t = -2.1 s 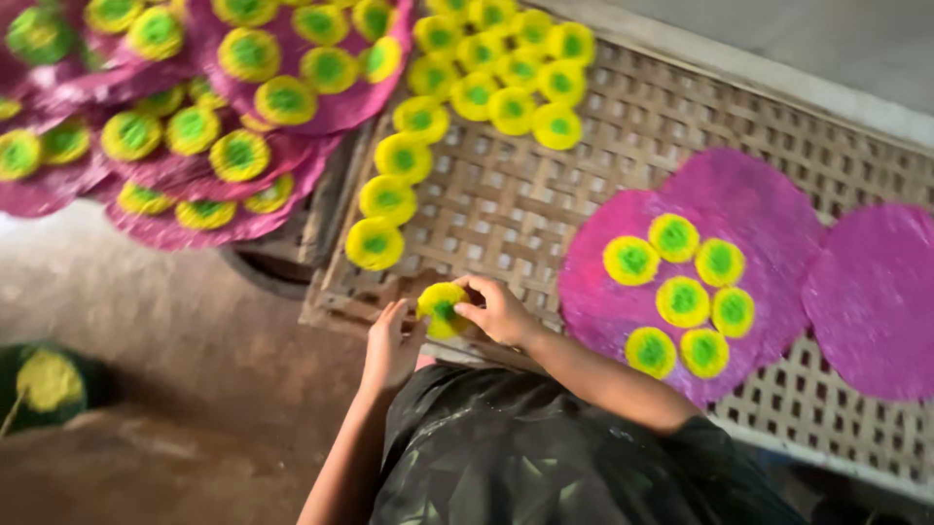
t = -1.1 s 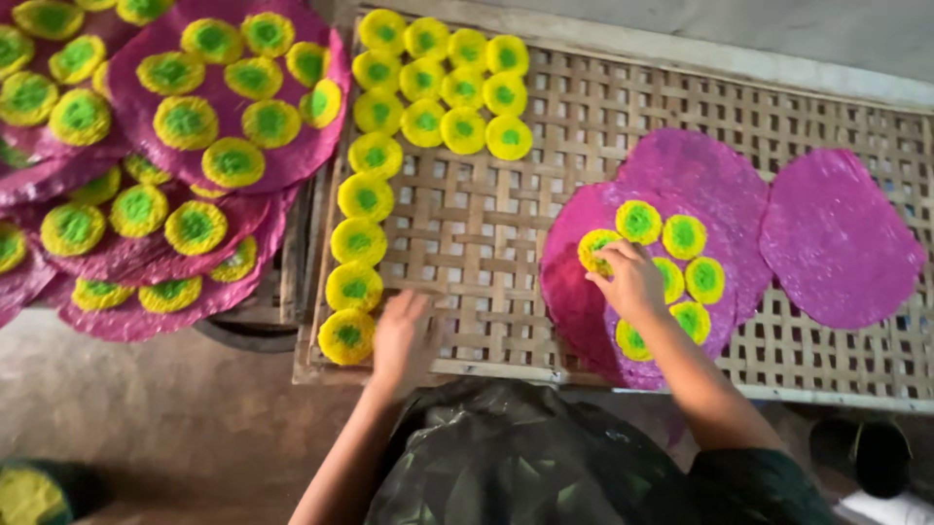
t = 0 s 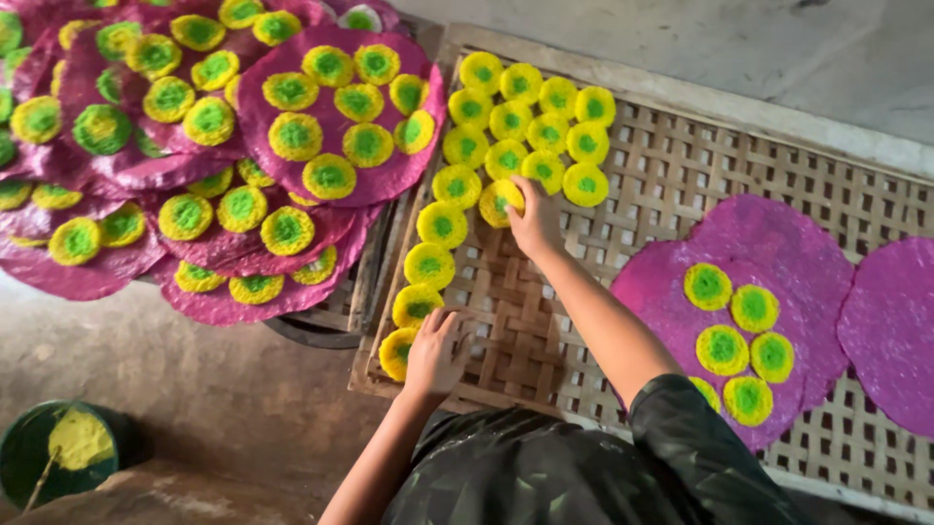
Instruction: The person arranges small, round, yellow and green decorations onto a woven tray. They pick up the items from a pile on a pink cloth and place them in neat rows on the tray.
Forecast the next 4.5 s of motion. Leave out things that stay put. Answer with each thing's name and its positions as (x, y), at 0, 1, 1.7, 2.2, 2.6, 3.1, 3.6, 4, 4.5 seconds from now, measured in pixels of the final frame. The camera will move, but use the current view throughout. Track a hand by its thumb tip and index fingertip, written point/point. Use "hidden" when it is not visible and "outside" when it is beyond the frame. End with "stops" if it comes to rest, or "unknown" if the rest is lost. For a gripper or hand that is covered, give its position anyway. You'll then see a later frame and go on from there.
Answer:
yellow and green round decoration: (708, 287) (726, 293) (528, 230) (530, 223) (518, 217) stops
yellow and green round decoration: (754, 309) (754, 309) (754, 309) (753, 304) (783, 301) (566, 229) (557, 220) stops
yellow and green round decoration: (722, 350) (722, 350) (722, 350) (722, 350) (722, 350) (722, 350) (722, 350) (726, 360) (634, 338)
yellow and green round decoration: (772, 357) (772, 357) (772, 357) (772, 357) (772, 357) (772, 357) (772, 357) (779, 353) (781, 306)
left hand: (470, 337)/(470, 316) (494, 208)/(486, 189) (494, 244)/(504, 224) (525, 253)/(533, 233) (524, 260)/(531, 244) (502, 281)/(500, 253) (651, 340)/(667, 324) (716, 348)/(730, 335) (629, 332)/(624, 314)
right hand: (509, 207)/(514, 181) (734, 279)/(739, 279) (538, 224)/(541, 207) (710, 303)/(737, 295) (794, 296)/(792, 296) (575, 224)/(580, 208) (733, 317)/(750, 302) (764, 367)/(774, 356) (799, 312)/(797, 302)

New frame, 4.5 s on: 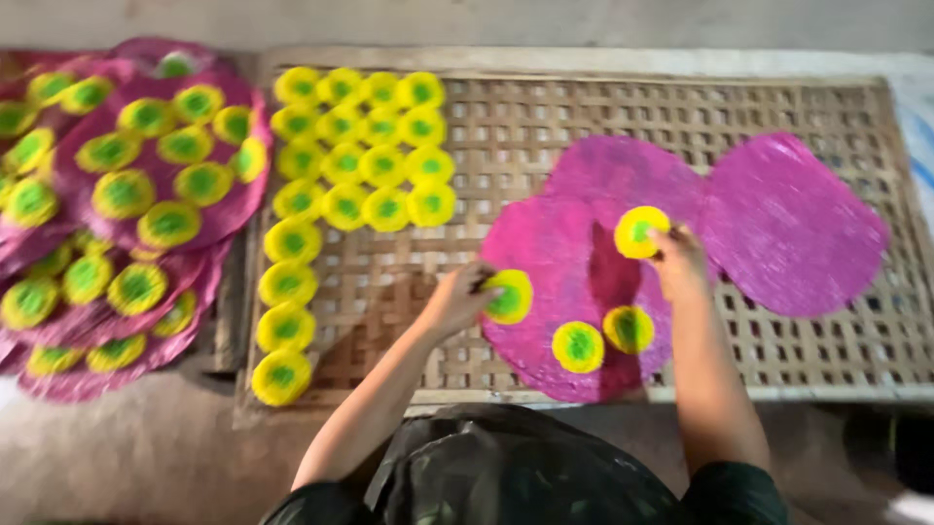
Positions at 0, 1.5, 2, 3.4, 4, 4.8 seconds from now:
yellow and green round decoration: (506, 296) (321, 245) stops
yellow and green round decoration: (642, 232) (330, 299) (315, 301) (316, 288) stops
yellow and green round decoration: (578, 347) (578, 347) (578, 347) (488, 357) (299, 373) (319, 368)
yellow and green round decoration: (628, 330) (628, 330) (628, 330) (662, 281) (313, 326) (341, 301)
left hand: (499, 292)/(494, 276) (301, 300)/(294, 290) (296, 300)/(290, 277) (480, 364)/(477, 342) (281, 394)/(272, 376) (300, 365)/(290, 347)
right hand: (657, 232)/(657, 224) (344, 302)/(343, 282) (324, 293)/(319, 272) (685, 281)/(682, 275) (319, 320)/(318, 304) (348, 297)/(353, 280)

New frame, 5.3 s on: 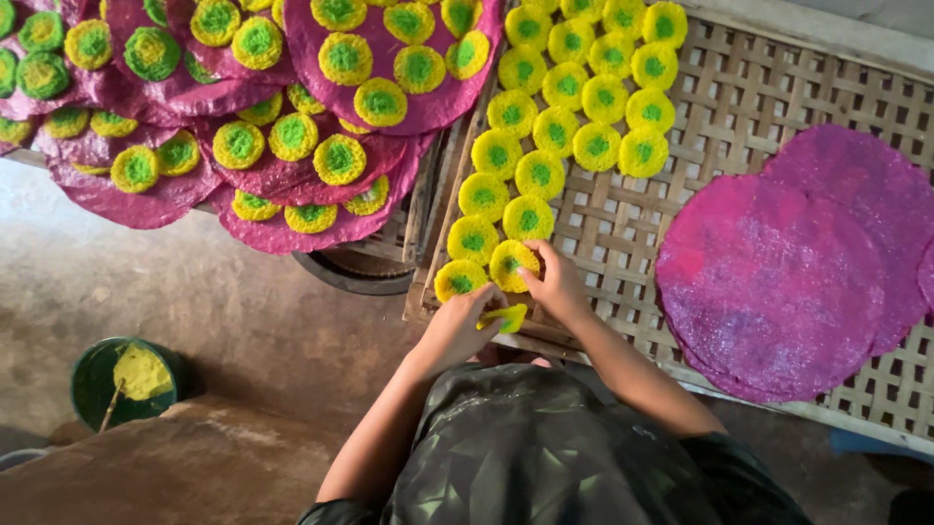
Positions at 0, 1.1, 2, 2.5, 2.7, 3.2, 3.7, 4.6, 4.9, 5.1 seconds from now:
yellow and green round decoration: hidden hidden (826, 234) (826, 234) (826, 234) (826, 234) (826, 234) (824, 248) (712, 222) (634, 207)
round pink sheet: (769, 286) (769, 286) outside outside outside (782, 246) (891, 264) outside stops
left hand: (503, 324)/(500, 304) (522, 290)/(520, 271) (702, 282)/(699, 260) (684, 268)/(679, 249) (682, 264)/(681, 242) (674, 263)/(668, 247) (686, 264)/(685, 247) (828, 261)/(813, 222) (680, 226)/(677, 209) (612, 216)/(605, 202)
right hand: (520, 269)/(528, 242) (652, 299)/(691, 271) outside outside outside (902, 273)/outside outside (820, 235)/(803, 227) (724, 218)/(713, 199) (636, 202)/(638, 187)

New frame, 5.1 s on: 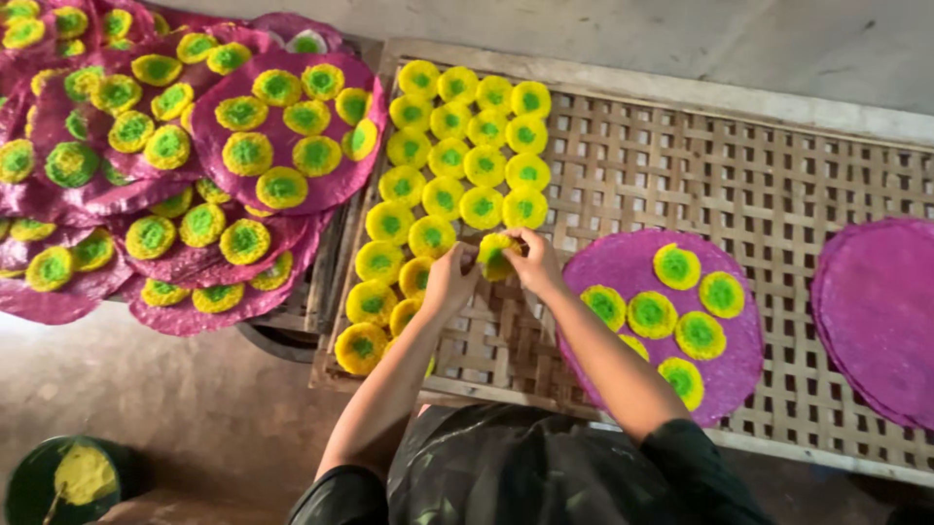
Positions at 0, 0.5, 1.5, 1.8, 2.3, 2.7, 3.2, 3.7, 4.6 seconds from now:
yellow and green round decoration: (498, 255) (454, 243) (443, 251) stops
yellow and green round decoration: (601, 308) (601, 308) (571, 259) (493, 260) (489, 253) stops
yellow and green round decoration: (676, 267) (676, 267) (676, 267) (676, 267) (676, 267) (657, 267) (547, 277) (431, 294) (434, 292)
yellow and green round decoration: (651, 315) (651, 315) (651, 315) (651, 315) (651, 315) (651, 315) (651, 315) (651, 315) (628, 305)
left hand: (481, 265)/(474, 252) (440, 253)/(432, 234) (520, 285)/(521, 273) (481, 278)/(478, 268) (484, 297)/(481, 278) (522, 316)/(527, 299) (455, 313)/(455, 294) (388, 308)/(385, 294) (554, 370)/(566, 351)
right hand: (504, 251)/(505, 236) (471, 241)/(477, 219) (586, 257)/(585, 244) (500, 261)/(505, 243) (569, 258)/(580, 242) (665, 276)/(671, 272) (568, 279)/(565, 258) (436, 285)/(430, 268) (630, 317)/(637, 311)

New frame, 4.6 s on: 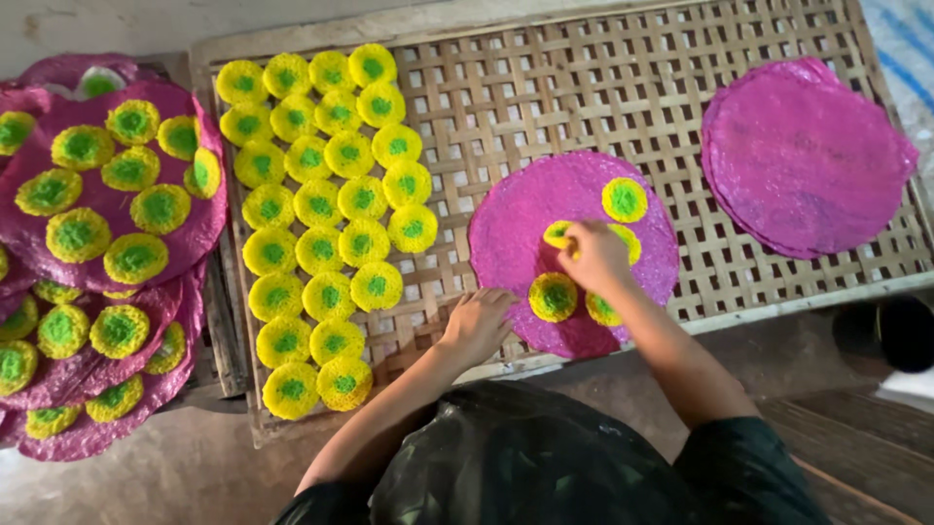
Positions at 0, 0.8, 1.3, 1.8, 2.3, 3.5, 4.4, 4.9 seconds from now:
yellow and green round decoration: (562, 235) (410, 269) stops
yellow and green round decoration: (625, 200) (625, 200) (619, 193) (624, 197) (475, 259) (390, 354) (367, 368) (367, 368)
yellow and green round decoration: (553, 296) (553, 296) (552, 292) (549, 308) (377, 330) (328, 349) (362, 326) (362, 326)
yellow and green round decoration: (604, 306) (604, 306) (604, 306) (604, 306) (604, 306) (604, 306) (595, 278) (643, 265)
left hand: (511, 323)/(518, 301) (382, 314)/(374, 292) (538, 299)/(544, 269) (544, 305)/(545, 288) (373, 338)/(364, 324) (336, 350)/(329, 333) (499, 348)/(507, 313) (482, 352)/(488, 320)
right hand: (567, 246)/(572, 238) (415, 261)/(409, 240) (597, 207)/(614, 188) (628, 194)/(631, 193) (489, 256)/(479, 241) (396, 357)/(394, 333) (585, 295)/(592, 289) (650, 260)/(659, 244)

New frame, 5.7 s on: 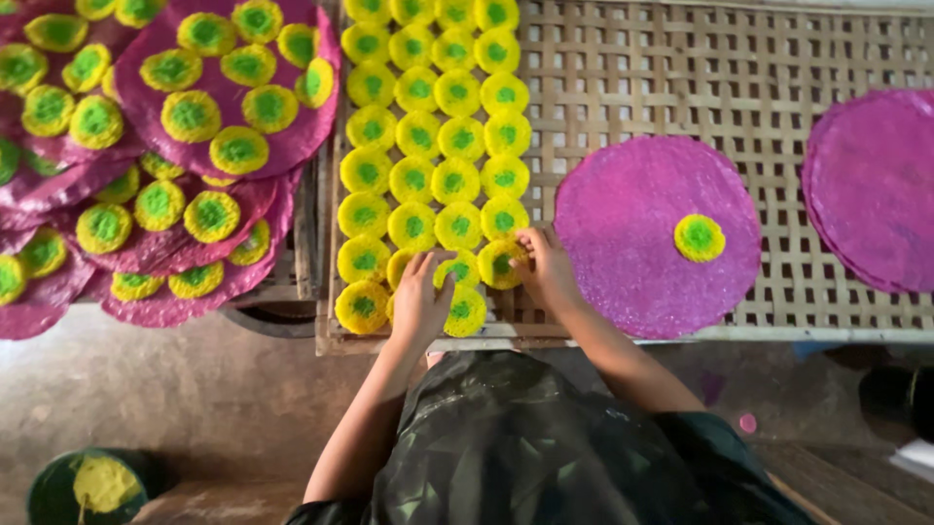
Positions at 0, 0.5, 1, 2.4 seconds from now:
yellow and green round decoration: (699, 238) (704, 238) (746, 220) (524, 300)
left hand: (453, 277)/(451, 256) (579, 321)/(595, 296) (545, 296)/(552, 273) (536, 251)/(540, 232)
right hand: (513, 259)/(520, 233) (686, 257)/(705, 248) (781, 218)/(761, 211) (752, 234)/(755, 234)

